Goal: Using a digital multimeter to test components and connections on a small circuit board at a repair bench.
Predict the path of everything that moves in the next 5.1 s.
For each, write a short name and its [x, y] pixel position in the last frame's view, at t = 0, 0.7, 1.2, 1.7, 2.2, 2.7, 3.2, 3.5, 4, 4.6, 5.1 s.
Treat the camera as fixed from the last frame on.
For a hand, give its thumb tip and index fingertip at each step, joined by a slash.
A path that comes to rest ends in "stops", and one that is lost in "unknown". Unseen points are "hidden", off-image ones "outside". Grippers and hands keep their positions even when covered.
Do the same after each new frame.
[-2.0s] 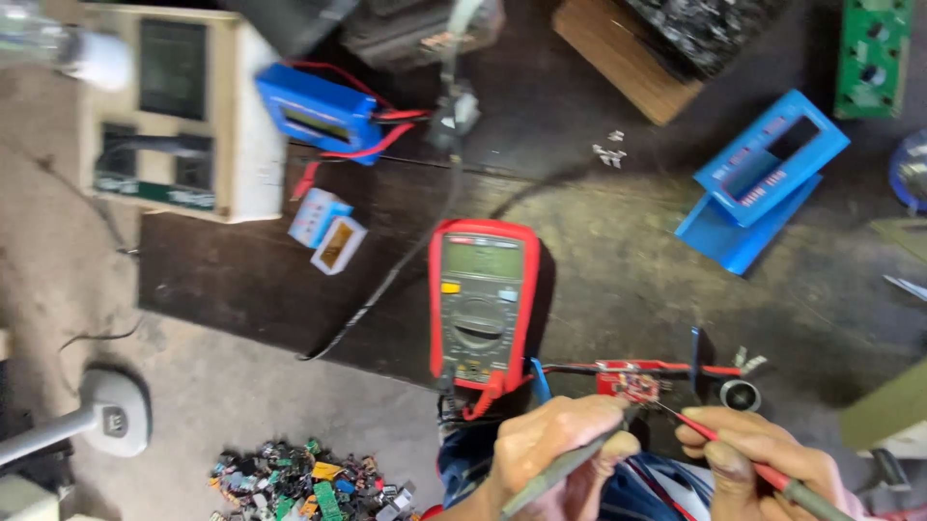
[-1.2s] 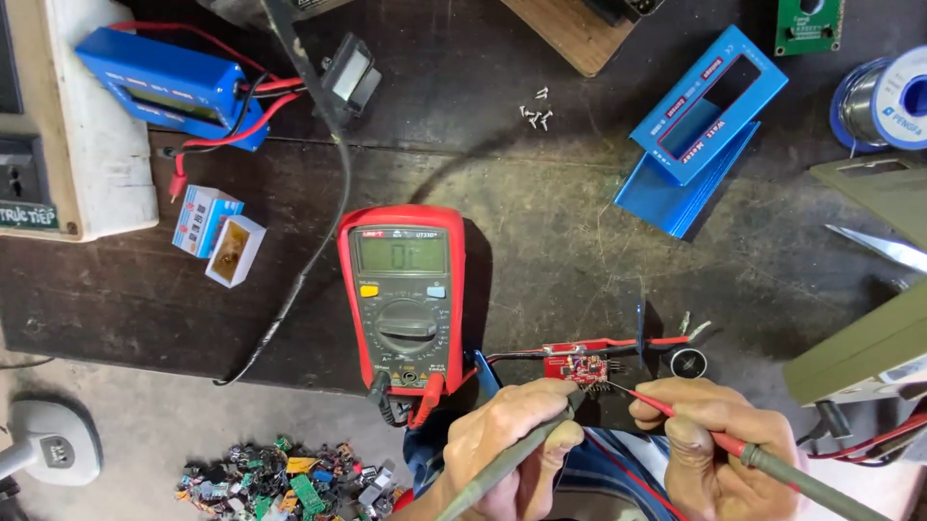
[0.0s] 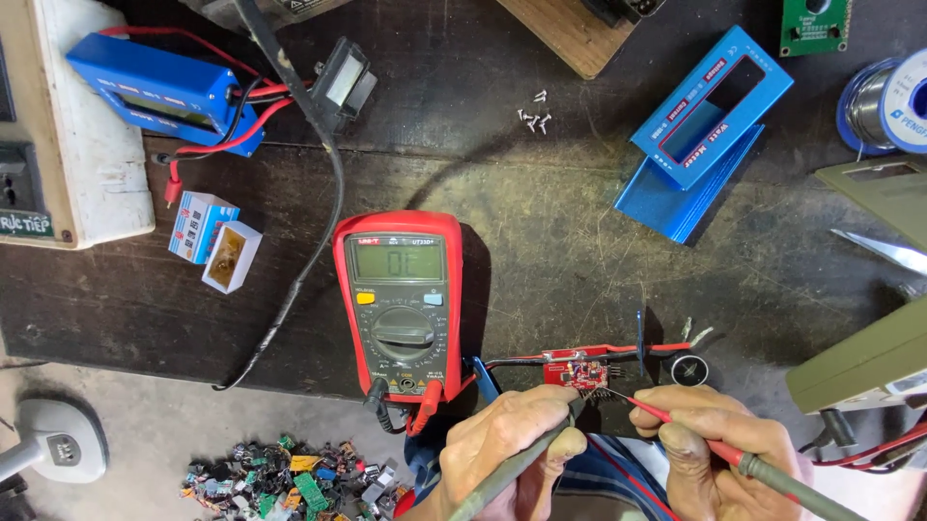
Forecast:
grey-black multimeter probe: [516, 465] [501, 499] [505, 489] [502, 473] [513, 467] [525, 452] [527, 451] [543, 443] [552, 438] [558, 431] [565, 416]
red multimeter probe: [731, 454] [672, 390] [718, 434] [800, 471] [731, 438] [675, 451] [695, 452] [706, 460] [718, 471] [729, 481] [732, 495]
small black magnifying loupe: [690, 370] [690, 370] [690, 370] [690, 370] [690, 370] [610, 420] [620, 426] [628, 432] [634, 442] [639, 451] [636, 463]
left hand: [573, 443]/[564, 408] [566, 471]/[562, 431] [566, 452]/[557, 430] [563, 447]/[561, 414] [568, 442]/[564, 411] [574, 430]/[569, 404] [580, 426]/[563, 402] [571, 418]/[560, 403] [570, 429]/[559, 400] [569, 415]/[563, 399] [572, 418]/[560, 399]
right hand: [678, 428]/[692, 417] [679, 401]/[657, 396] [682, 392]/[676, 403] [745, 501]/[733, 469] [654, 372]/[712, 400] [585, 437]/[644, 454] [594, 432]/[643, 461] [601, 428]/[645, 399] [611, 437]/[656, 397] [628, 459]/[664, 404] [641, 472]/[649, 436]

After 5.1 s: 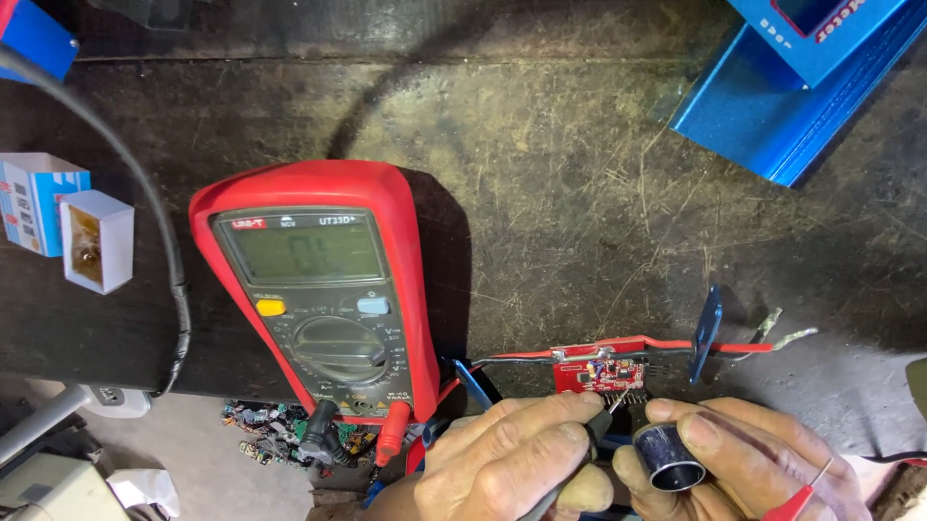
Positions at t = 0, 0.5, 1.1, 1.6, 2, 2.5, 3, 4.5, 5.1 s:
grey-black multimeter probe: [579, 456] [580, 452] [581, 451] [545, 497] outside outside outside outside outside
red multimeter probe: [794, 505] [795, 506] [794, 505] [798, 473] [807, 482] outside outside outside outside
small black magnifying loupe: [668, 459] [667, 458] [665, 458] [718, 396] [766, 392] stops
left hand: [589, 460]/[572, 429] [591, 445]/[573, 423] [609, 441]/[578, 422] [590, 452]/[573, 439] outside/[580, 467] outside/[576, 474] outside/[574, 475] outside/[577, 462] outside/[579, 467]
right hand: [674, 466]/[685, 424] [619, 449]/[691, 404] [633, 456]/[689, 406] [706, 398]/[704, 408] [718, 366]/[813, 449] outside/[738, 489] [743, 510]/[714, 446] [721, 472]/[711, 440] [723, 475]/[713, 447]

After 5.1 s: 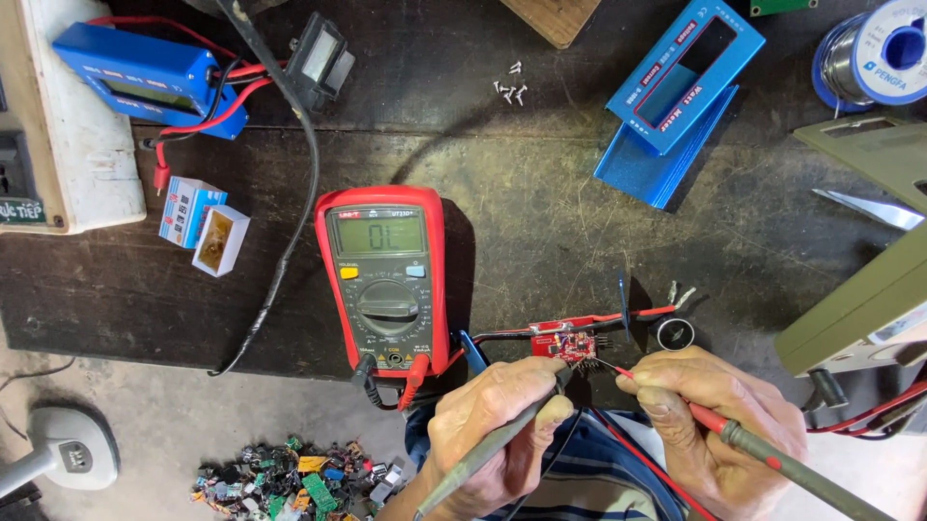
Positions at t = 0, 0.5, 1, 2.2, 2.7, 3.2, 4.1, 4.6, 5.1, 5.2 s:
grey-black multimeter probe: [492, 441] [483, 452] [541, 479] [380, 423] [369, 478] [499, 504] [490, 461] stops
red multimeter probe: [721, 426] [706, 399] [710, 374] [728, 431] [723, 428] [729, 431] [724, 430] stops
left hand: [552, 408]/[553, 375] [549, 424]/[547, 390] [541, 494]/[536, 477] [375, 322]/[377, 318] [372, 371]/[369, 361] [566, 480]/[557, 416] [550, 435]/[538, 409] stops
right hand: [650, 386]/[646, 376] [650, 359]/[630, 367] [660, 338]/[641, 347] [640, 379]/[642, 387] [641, 378]/[641, 387] [642, 384]/[645, 387] stops

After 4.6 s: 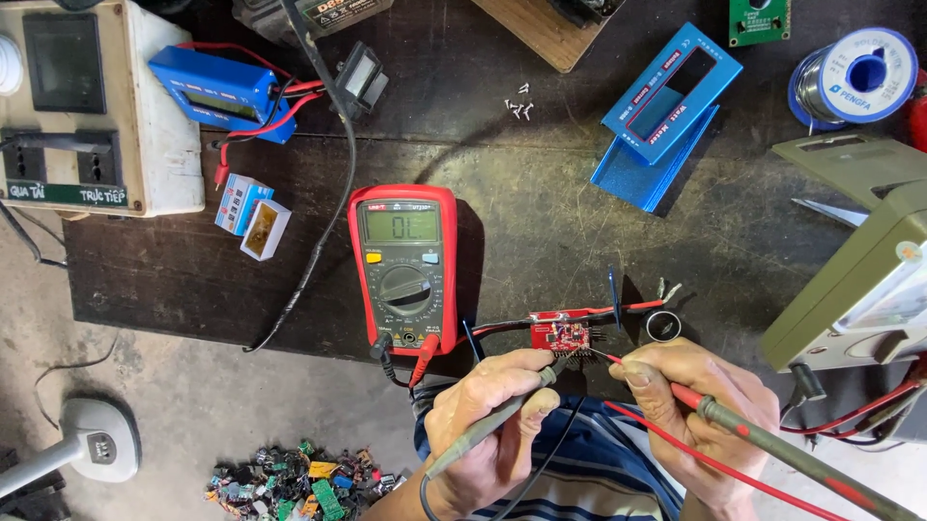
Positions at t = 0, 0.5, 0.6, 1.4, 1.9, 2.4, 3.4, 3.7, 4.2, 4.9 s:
grey-black multimeter probe: [492, 421] [493, 421] [493, 420] outside [382, 344] [387, 354] [343, 469] [483, 502] [492, 442] [492, 430]
red multimeter probe: [708, 408] [706, 407] [704, 406] [700, 388] [693, 387] [696, 386] [690, 396] [694, 407] [697, 413] [697, 414]
left hand: [545, 399]/[537, 379] [546, 399]/[539, 380] [546, 399]/[539, 380] [310, 471]/[361, 449] [330, 316]/[391, 297] [342, 302]/[396, 299] [313, 401]/[367, 396] outside/[544, 453] [541, 424]/[540, 392] [532, 407]/[538, 388]
right hand: [630, 368]/[637, 374] [629, 367]/[636, 372] [629, 366]/[636, 374] [634, 332]/[628, 347] [627, 333]/[624, 343] [634, 334]/[627, 343] [627, 348]/[619, 355] [623, 362]/[623, 370] [622, 372]/[629, 377] [621, 369]/[628, 377]

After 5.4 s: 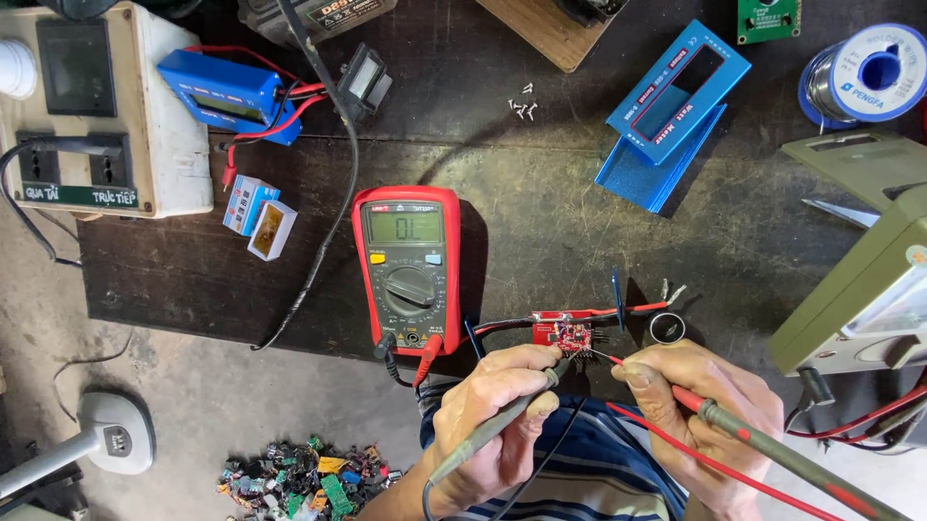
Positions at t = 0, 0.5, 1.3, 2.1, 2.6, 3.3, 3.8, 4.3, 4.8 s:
grey-black multimeter probe: [498, 423] [496, 423] [490, 429] [497, 427] [496, 426] [494, 409] [511, 416] [519, 408] [521, 407]
red multimeter probe: [707, 411] [707, 411] [706, 400] [706, 412] [707, 414] [720, 452] [689, 415] [690, 412] [711, 432]
small black magnifying loupe: [666, 327] [666, 327] [666, 327] [666, 327] [666, 327] [666, 327] [672, 328] [665, 336] [672, 368]
left hand: [540, 399]/[545, 382] [540, 398]/[545, 382] [528, 407]/[535, 388] [541, 398]/[546, 383] [544, 398]/[545, 379] [508, 425]/[492, 414] [521, 427]/[525, 383] [527, 434]/[502, 433] [529, 449]/[509, 426]
right hand: [631, 367]/[639, 375] [629, 370]/[636, 374] [637, 341]/[628, 351] [631, 367]/[634, 369] [632, 367]/[635, 368] [687, 402]/[698, 411] [654, 343]/[708, 352] [649, 351]/[709, 348] [654, 369]/[678, 426]

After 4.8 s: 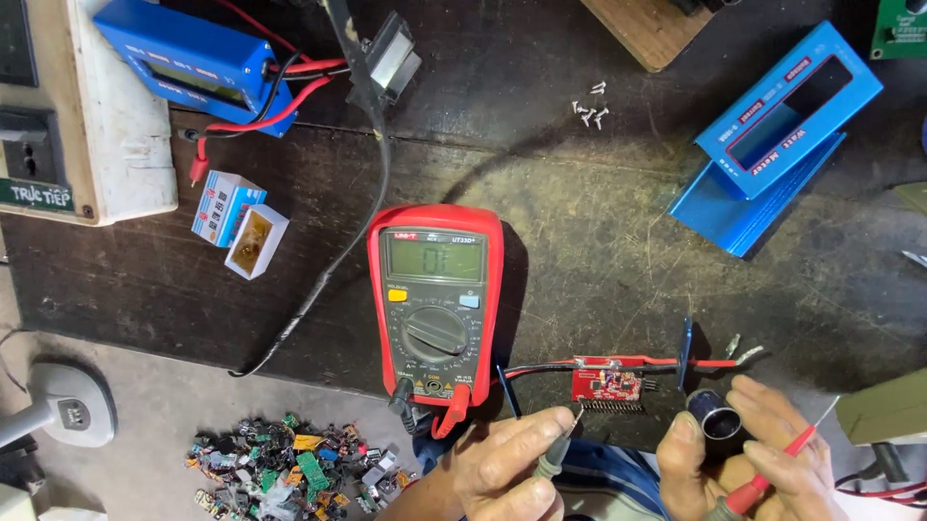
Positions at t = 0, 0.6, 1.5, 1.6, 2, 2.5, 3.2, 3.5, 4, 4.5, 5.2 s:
grey-black multimeter probe: [550, 460] [541, 471] outside outside [308, 462] [369, 403] [373, 412] [363, 424] [378, 414] [240, 507] outside
red multimeter probe: [753, 489] [729, 517] outside outside [748, 511] [738, 513] outside outside [737, 494] [745, 473] outside
small black magnifying loupe: [714, 415] [731, 420] [738, 416] [728, 403] stops
left hand: [556, 505]/[542, 491] [563, 484]/[546, 478] [564, 497]/[562, 479] [557, 497]/[565, 470] [402, 436]/[345, 432] [444, 377]/[391, 371] [450, 368]/[402, 362] [451, 378]/[385, 378] [454, 363]/[385, 373] [294, 443]/[254, 435] outside/[566, 497]
right hand: [691, 412]/[712, 476] [707, 413]/[767, 456] [776, 487]/[776, 475] [777, 480]/[779, 471] [755, 448]/[763, 449] [740, 448]/[751, 441] [728, 452]/[744, 458] [739, 455]/[746, 462] [730, 436]/[743, 435] [738, 435]/[742, 429] [686, 513]/[693, 483]

